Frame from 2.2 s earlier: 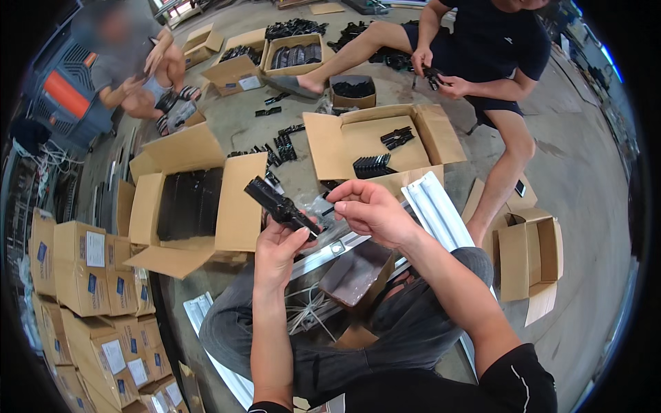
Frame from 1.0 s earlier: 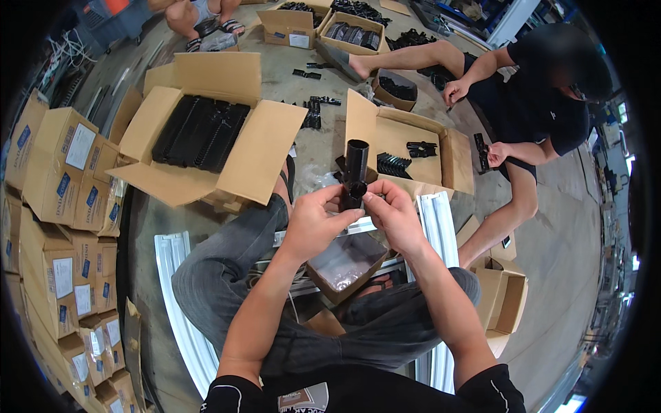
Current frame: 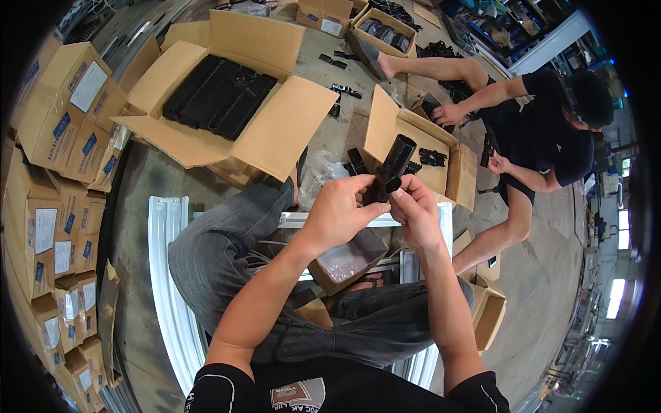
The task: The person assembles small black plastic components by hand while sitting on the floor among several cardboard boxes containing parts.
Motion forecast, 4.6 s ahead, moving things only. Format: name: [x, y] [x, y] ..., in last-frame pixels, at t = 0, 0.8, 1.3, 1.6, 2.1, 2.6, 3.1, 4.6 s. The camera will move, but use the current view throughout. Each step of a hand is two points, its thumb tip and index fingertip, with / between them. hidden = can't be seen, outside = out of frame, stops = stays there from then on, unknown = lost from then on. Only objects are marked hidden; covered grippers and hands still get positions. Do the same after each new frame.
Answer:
black tubular joint clamp: [390, 170] [391, 173] [381, 171] [386, 174] [388, 175] [382, 172] [352, 162] [363, 170]
left hand: [384, 209]/[383, 187] [382, 206]/[379, 183] [372, 201]/[366, 180] [370, 203]/[364, 177] [367, 201]/[369, 173] [371, 195]/[374, 184] [345, 173]/[358, 174] [360, 184]/[369, 182]
right hand: [397, 190]/[395, 190] [395, 186]/[391, 190] [389, 189]/[382, 193] [383, 192]/[375, 196] [384, 191]/[375, 190] [381, 193]/[372, 196] [376, 197]/[376, 193] [397, 183]/[389, 185]

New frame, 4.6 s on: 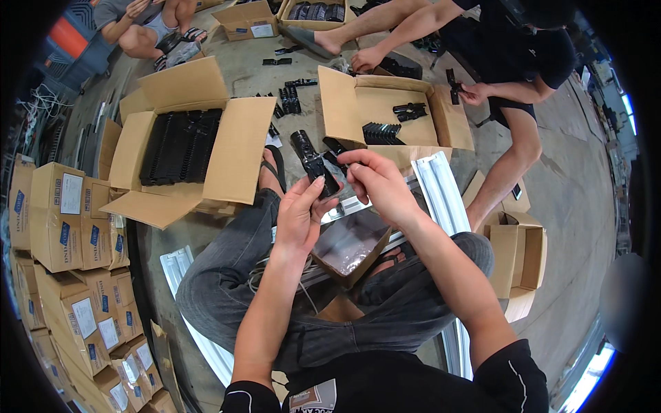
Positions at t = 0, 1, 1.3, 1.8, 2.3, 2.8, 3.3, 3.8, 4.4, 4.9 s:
black tubular joint clamp: [314, 164] [322, 166] [334, 162] [326, 167] [327, 166] stops
left hand: [316, 179]/[326, 172] [337, 193]/[339, 180] [344, 196]/[343, 184] [336, 196]/[334, 185] [336, 198]/[336, 188] [342, 196]/[342, 185] [342, 193]/[342, 182] unknown
right hand: [353, 162]/[345, 167] [340, 188]/[340, 180] [346, 197]/[346, 187] [339, 208]/[339, 190] [340, 218]/[338, 188] [336, 189]/[350, 187] [342, 189]/[343, 181] [347, 189]/[345, 180] [342, 189]/[350, 184] [339, 190]/[353, 180]

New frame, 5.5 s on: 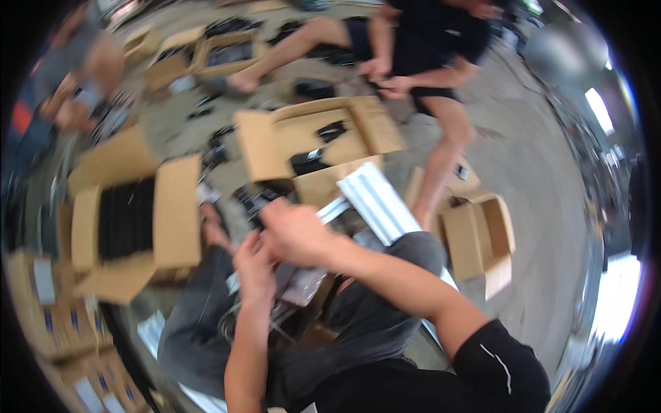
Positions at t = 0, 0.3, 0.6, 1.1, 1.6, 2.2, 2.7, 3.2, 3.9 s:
left hand: [272, 239]/[269, 227] [260, 240]/[261, 228] [250, 247]/[250, 235] [278, 248]/[281, 236] [272, 247]/[276, 236] [265, 253]/[270, 241] [268, 242]/[265, 231] [273, 244]/[274, 231] [284, 245]/[281, 233]
right hand: [268, 241]/[274, 223] [261, 248]/[266, 232] [253, 239]/[256, 231] [278, 235]/[280, 232] [271, 237]/[273, 228] [268, 248]/[275, 234] [282, 226]/[285, 223] [279, 207]/[285, 208] [277, 237]/[288, 225]

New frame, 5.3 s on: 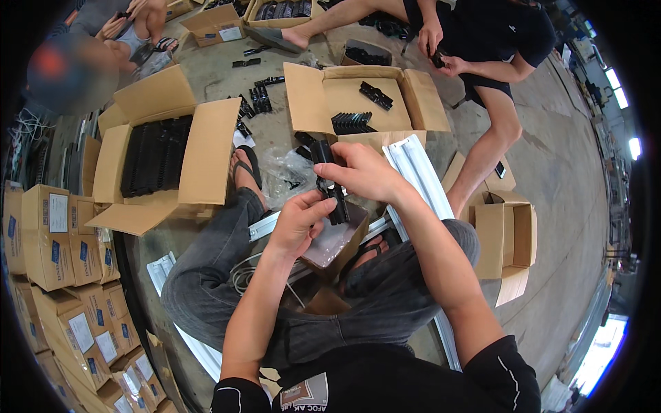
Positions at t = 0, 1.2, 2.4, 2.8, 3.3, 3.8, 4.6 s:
black tubular joint clamp: [329, 182] [329, 193] [280, 179] [259, 174] [326, 209] [319, 228] [311, 216]
left hand: [331, 202]/[332, 202] [322, 184]/[334, 191] [265, 172]/[281, 171] [251, 167]/[264, 167] [330, 213]/[327, 203] [326, 229]/[329, 216] [306, 215]/[320, 219]
right hand: [319, 171]/[339, 174] [315, 167]/[327, 179] [290, 211]/[301, 206] [304, 190]/[313, 185] [330, 156]/[327, 151] [320, 205]/[317, 201] [312, 181]/[317, 197]

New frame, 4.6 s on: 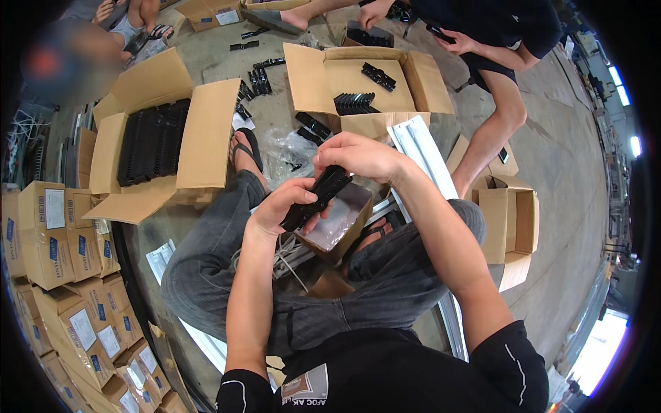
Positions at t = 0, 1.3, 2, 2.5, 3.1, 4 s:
black tubular joint clamp: [316, 197] [302, 178] [306, 182] [293, 176] [224, 163] [235, 168]
left hand: [310, 196]/[325, 201] [280, 151]/[318, 170] [294, 161]/[318, 179] [281, 148]/[312, 154] [192, 147]/[235, 130] [206, 161]/[241, 145]
right hand: [317, 160]/[322, 177] [306, 140]/[313, 147] [303, 142]/[318, 146] [310, 129]/[316, 133] [294, 161]/[292, 161] [251, 83]/[254, 87]

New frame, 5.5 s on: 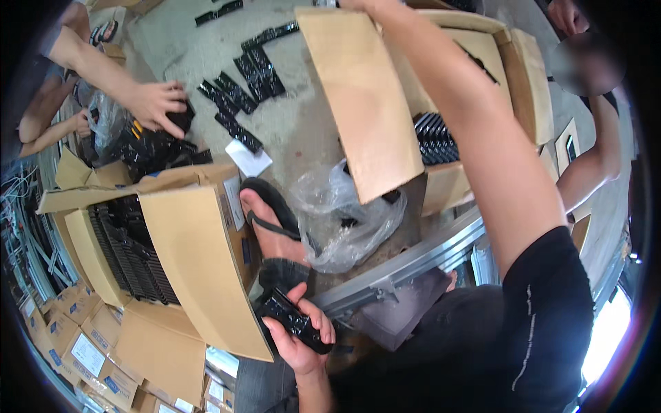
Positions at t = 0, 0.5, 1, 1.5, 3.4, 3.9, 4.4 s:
black tubular joint clamp: [294, 321] [296, 318] [293, 316] [295, 318] [262, 382] [276, 381] [353, 398]
left hand: [258, 322]/[299, 283] [260, 316]/[300, 283] [259, 313]/[297, 281] [260, 312]/[299, 283] [219, 371]/[264, 369] [229, 374]/[282, 369] [318, 410]/[384, 382]
right hand: [340, 2]/outside [333, 15]/[332, 2] [330, 3]/[346, 9] [356, 26]/[349, 18] [318, 201]/[320, 193] [325, 199]/[327, 195] [445, 339]/[447, 328]

